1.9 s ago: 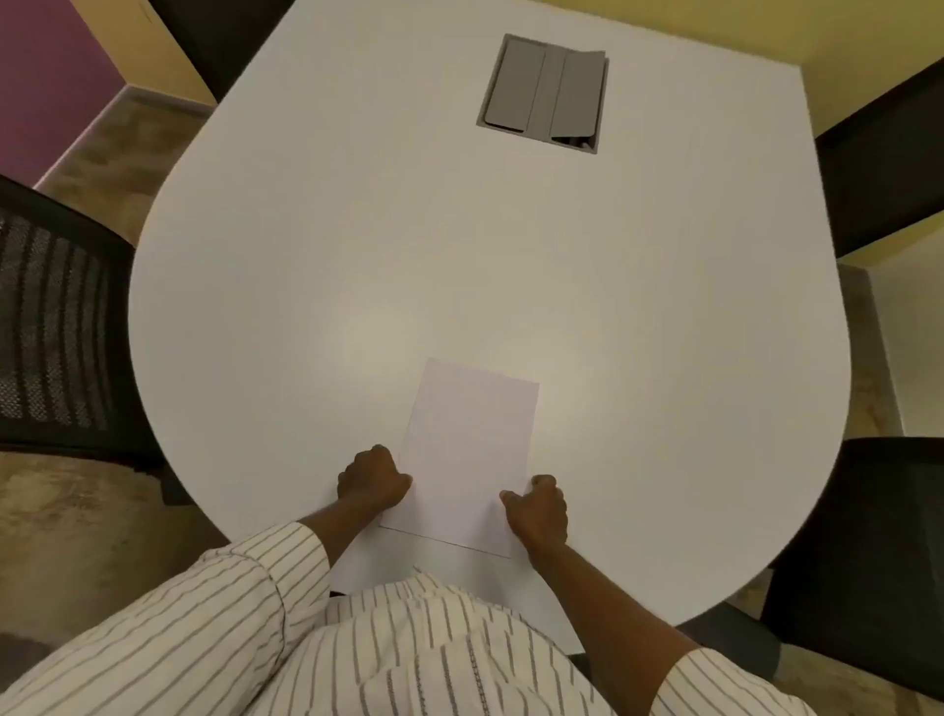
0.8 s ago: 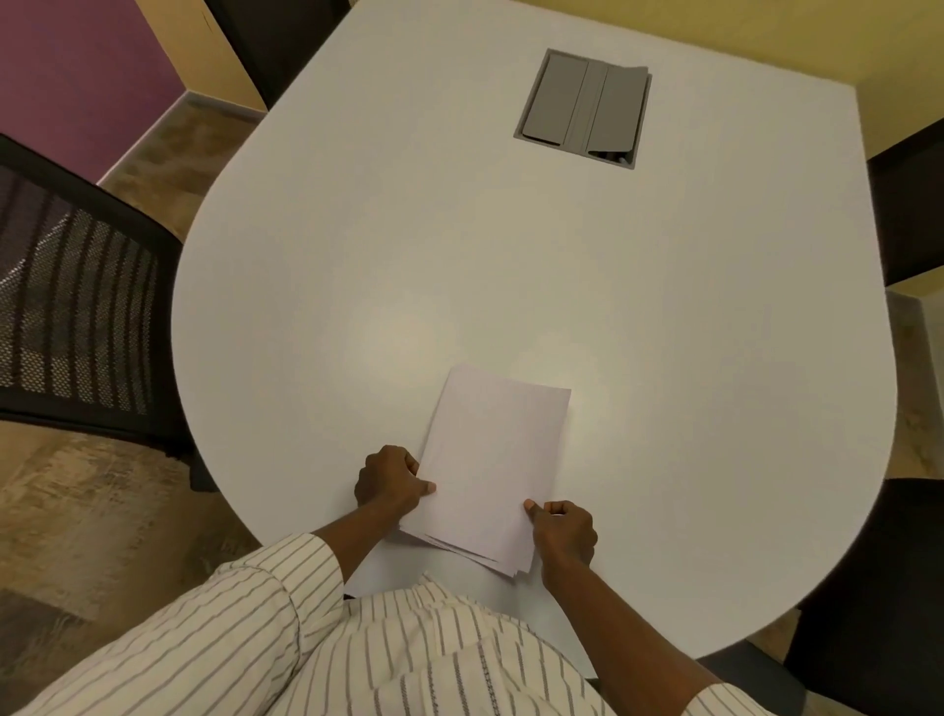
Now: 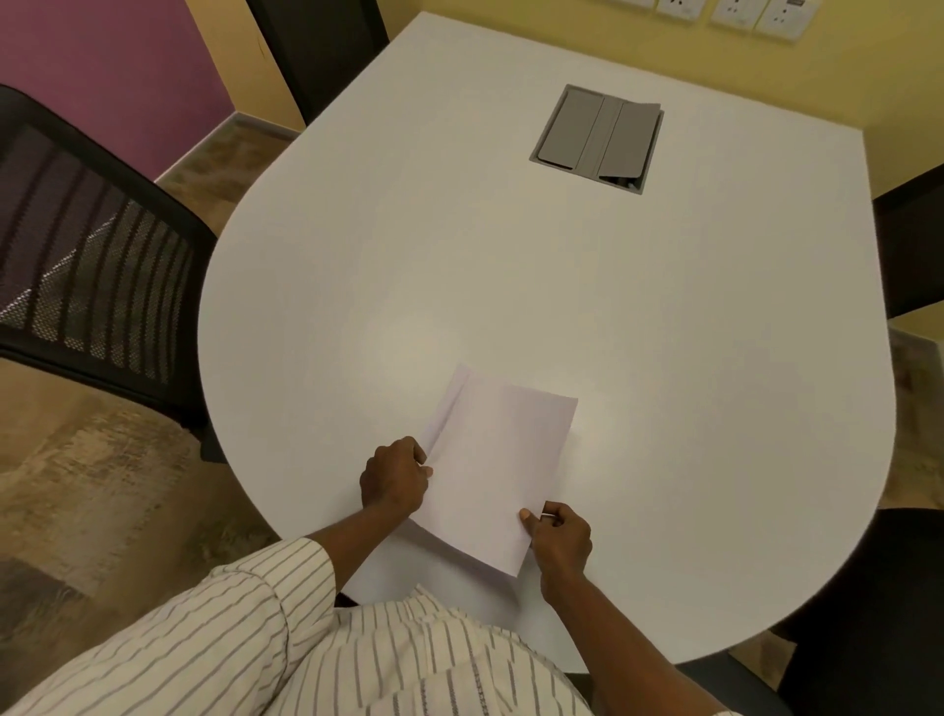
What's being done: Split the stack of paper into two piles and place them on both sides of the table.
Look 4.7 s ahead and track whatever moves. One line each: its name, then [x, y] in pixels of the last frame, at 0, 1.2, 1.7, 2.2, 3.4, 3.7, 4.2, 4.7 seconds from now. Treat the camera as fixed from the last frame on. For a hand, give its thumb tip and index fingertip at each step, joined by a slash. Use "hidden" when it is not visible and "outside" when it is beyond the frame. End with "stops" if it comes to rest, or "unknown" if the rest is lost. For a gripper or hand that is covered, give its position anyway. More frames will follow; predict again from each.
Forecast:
white paper sheet: [494, 466] [390, 419] [342, 342] [348, 318] [331, 310] stops
white paper sheet: hidden [500, 441] [500, 441] [500, 441] [500, 441] [500, 441] [500, 441] [498, 460]
left hand: [422, 467]/[417, 461] [298, 392]/[299, 395] [262, 293]/[260, 295] [279, 257]/[279, 263] [379, 382]/[366, 386] [405, 433]/[391, 431] [439, 456]/[412, 440] [442, 475]/[418, 460]
right hand: [522, 512]/[538, 511] [394, 461]/[397, 472] [312, 372]/[316, 380] [306, 341]/[307, 344] [410, 426]/[408, 437] [474, 485]/[474, 492] [534, 503]/[557, 513] [527, 506]/[549, 509]

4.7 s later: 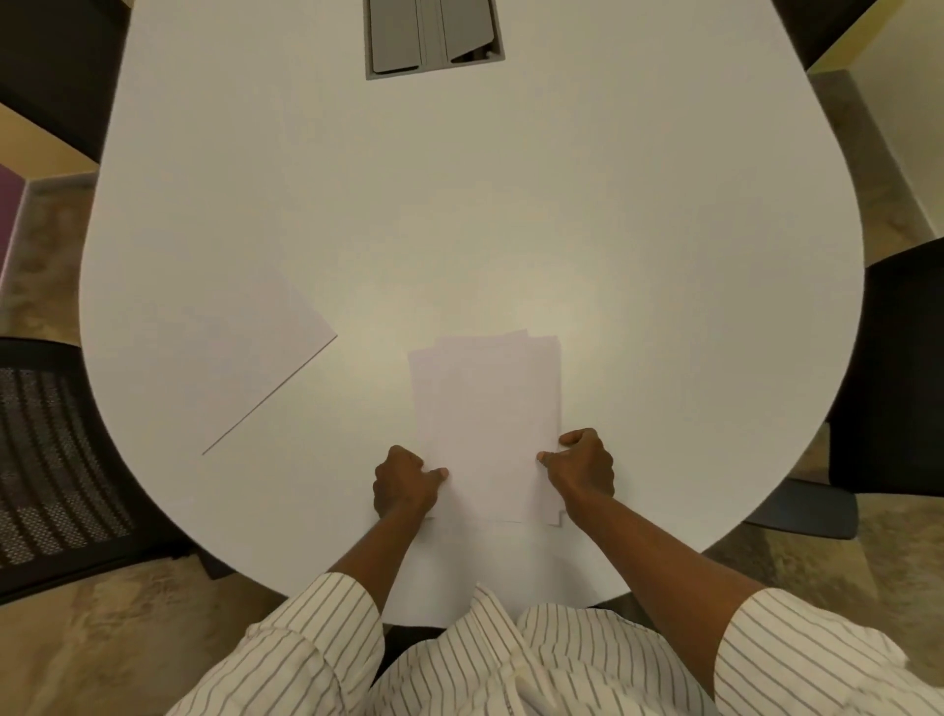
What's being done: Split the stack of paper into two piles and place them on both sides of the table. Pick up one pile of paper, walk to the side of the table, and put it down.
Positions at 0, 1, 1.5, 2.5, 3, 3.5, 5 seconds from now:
white paper sheet: [493, 428] [487, 451] [598, 454] [701, 308] [693, 288] [699, 285] [699, 303]
white paper sheet: hidden hidden [453, 398] [453, 398] [453, 398] [453, 398] [483, 430]
left hand: [446, 472]/[416, 468] [432, 463]/[421, 471] [538, 466]/[528, 473] [689, 352]/[690, 360] [683, 346]/[688, 349] [692, 331]/[684, 356] [437, 472]/[390, 470]
right hand: [542, 455]/[564, 446] [550, 478]/[558, 477] [668, 452]/[677, 455] [750, 280]/[751, 278] [746, 252]/[744, 251] [768, 254]/[771, 245] [531, 454]/[555, 438]

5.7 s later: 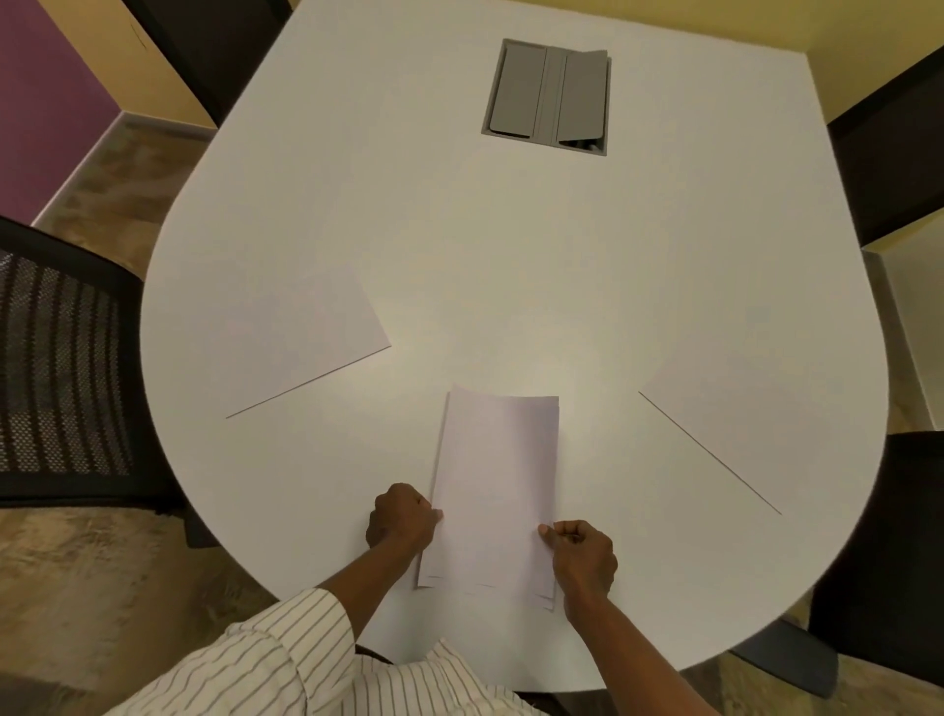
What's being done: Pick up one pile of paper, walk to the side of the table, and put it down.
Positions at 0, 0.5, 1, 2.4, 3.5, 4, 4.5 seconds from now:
white paper sheet: [496, 492] [497, 490] [487, 495] outside outside outside outside
left hand: [439, 513]/[425, 516] [434, 507]/[421, 512] [412, 504]/[399, 512] outside outside outside outside
right hand: [542, 528]/[551, 535] [547, 524]/[553, 536] [535, 543]/[541, 546] outside outside outside outside

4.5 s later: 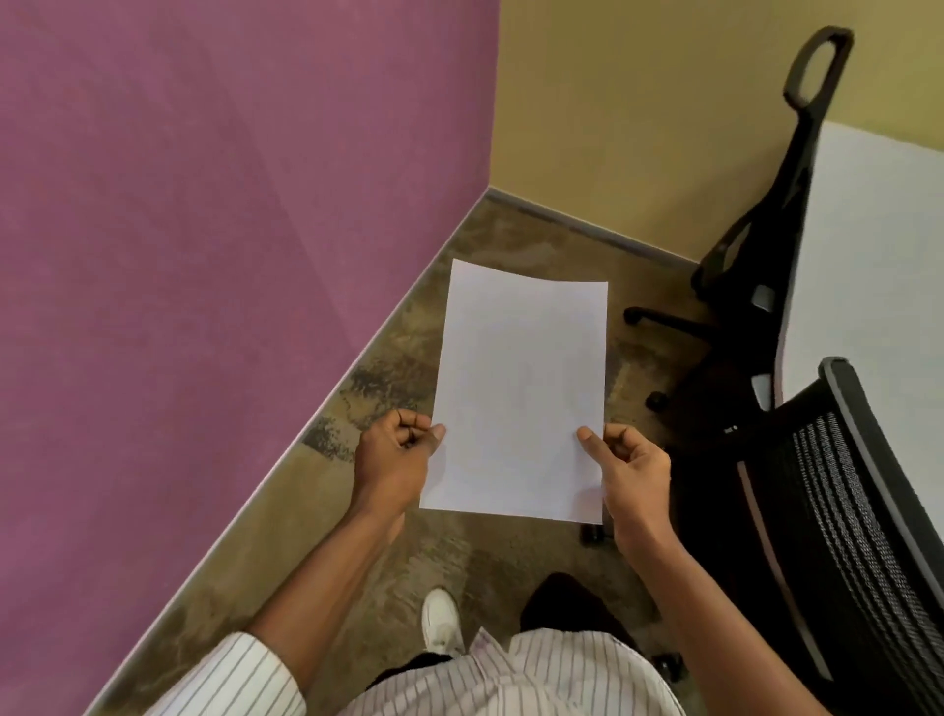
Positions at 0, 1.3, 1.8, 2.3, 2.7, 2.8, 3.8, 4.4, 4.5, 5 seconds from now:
white paper sheet: [519, 393] [704, 212] [779, 185] [880, 200] outside outside [922, 225] [891, 257] [888, 258] [880, 259]
left hand: [441, 427]/[432, 429] [658, 172]/[651, 177] [742, 136]/[735, 139] [849, 148]/[842, 150] [920, 145]/[908, 147] [927, 146]/[917, 147] [920, 179]/[912, 177] [890, 215]/[884, 212] [886, 215]/[881, 213] [871, 213]/[867, 212]
right hand: [586, 430]/[582, 435] [720, 244]/[719, 245] [782, 209]/[782, 215] [887, 226]/[886, 232] outside outside [920, 239]/[919, 241] [875, 264]/[876, 271] [871, 265]/[872, 272] [873, 263]/[862, 274]

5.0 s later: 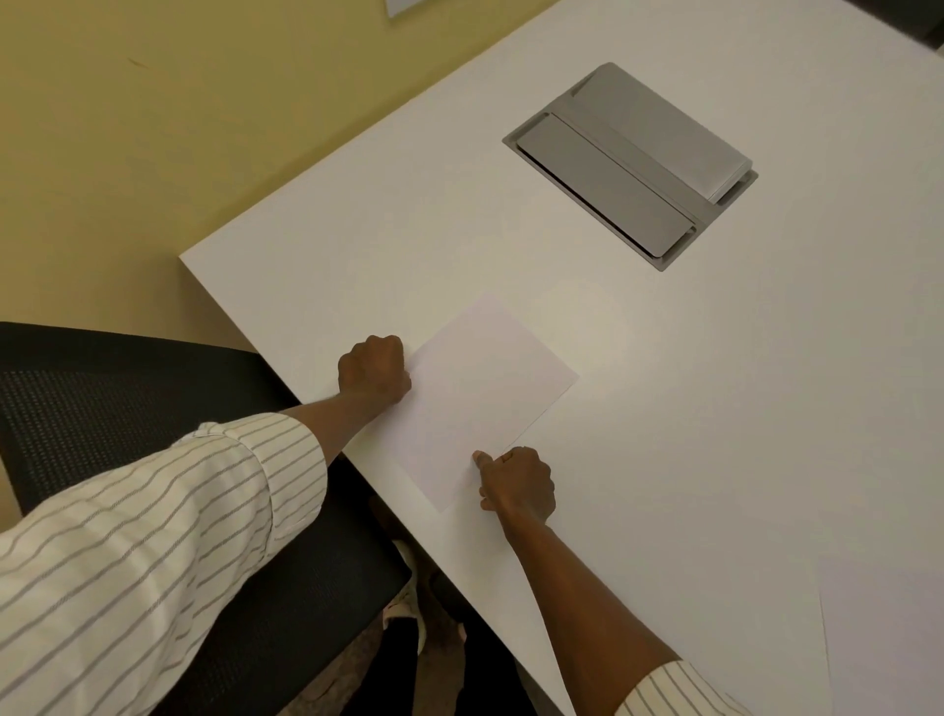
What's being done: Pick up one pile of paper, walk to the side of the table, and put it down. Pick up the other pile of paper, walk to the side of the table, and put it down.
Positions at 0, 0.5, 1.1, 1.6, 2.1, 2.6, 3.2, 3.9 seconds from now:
left hand: [397, 371]/[390, 366] [410, 370]/[403, 366] [497, 474]/[473, 454] [527, 682]/[499, 649] outside outside outside outside
right hand: [483, 450]/[492, 474] [477, 462]/[496, 486] [521, 589]/[522, 600] outside outside outside outside outside

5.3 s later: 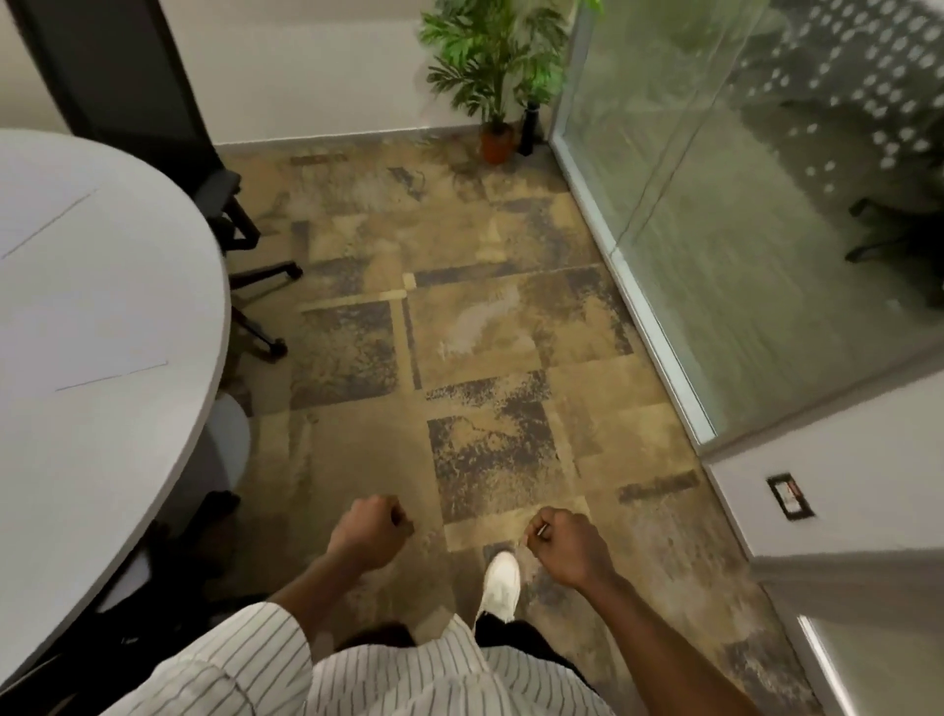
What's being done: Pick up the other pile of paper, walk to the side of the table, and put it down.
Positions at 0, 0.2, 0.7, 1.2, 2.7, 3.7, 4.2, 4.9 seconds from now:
white paper sheet: [96, 340] [96, 340] [96, 340] [96, 340] [92, 334] [105, 315] [174, 226] [294, 122]
left hand: [406, 524]/[400, 534] [407, 471]/[404, 480] [352, 385]/[344, 401] [266, 326]/[258, 340] [78, 348]/[82, 392] [82, 336]/[89, 357] [141, 242]/[147, 254] [266, 126]/[265, 136]
right hand: [530, 537]/[531, 544] [530, 457]/[537, 462] [445, 352]/[450, 355] [329, 278]/[337, 280] [103, 288]/[115, 279] [124, 275]/[128, 270] [213, 203]/[220, 201] [330, 107]/[337, 113]

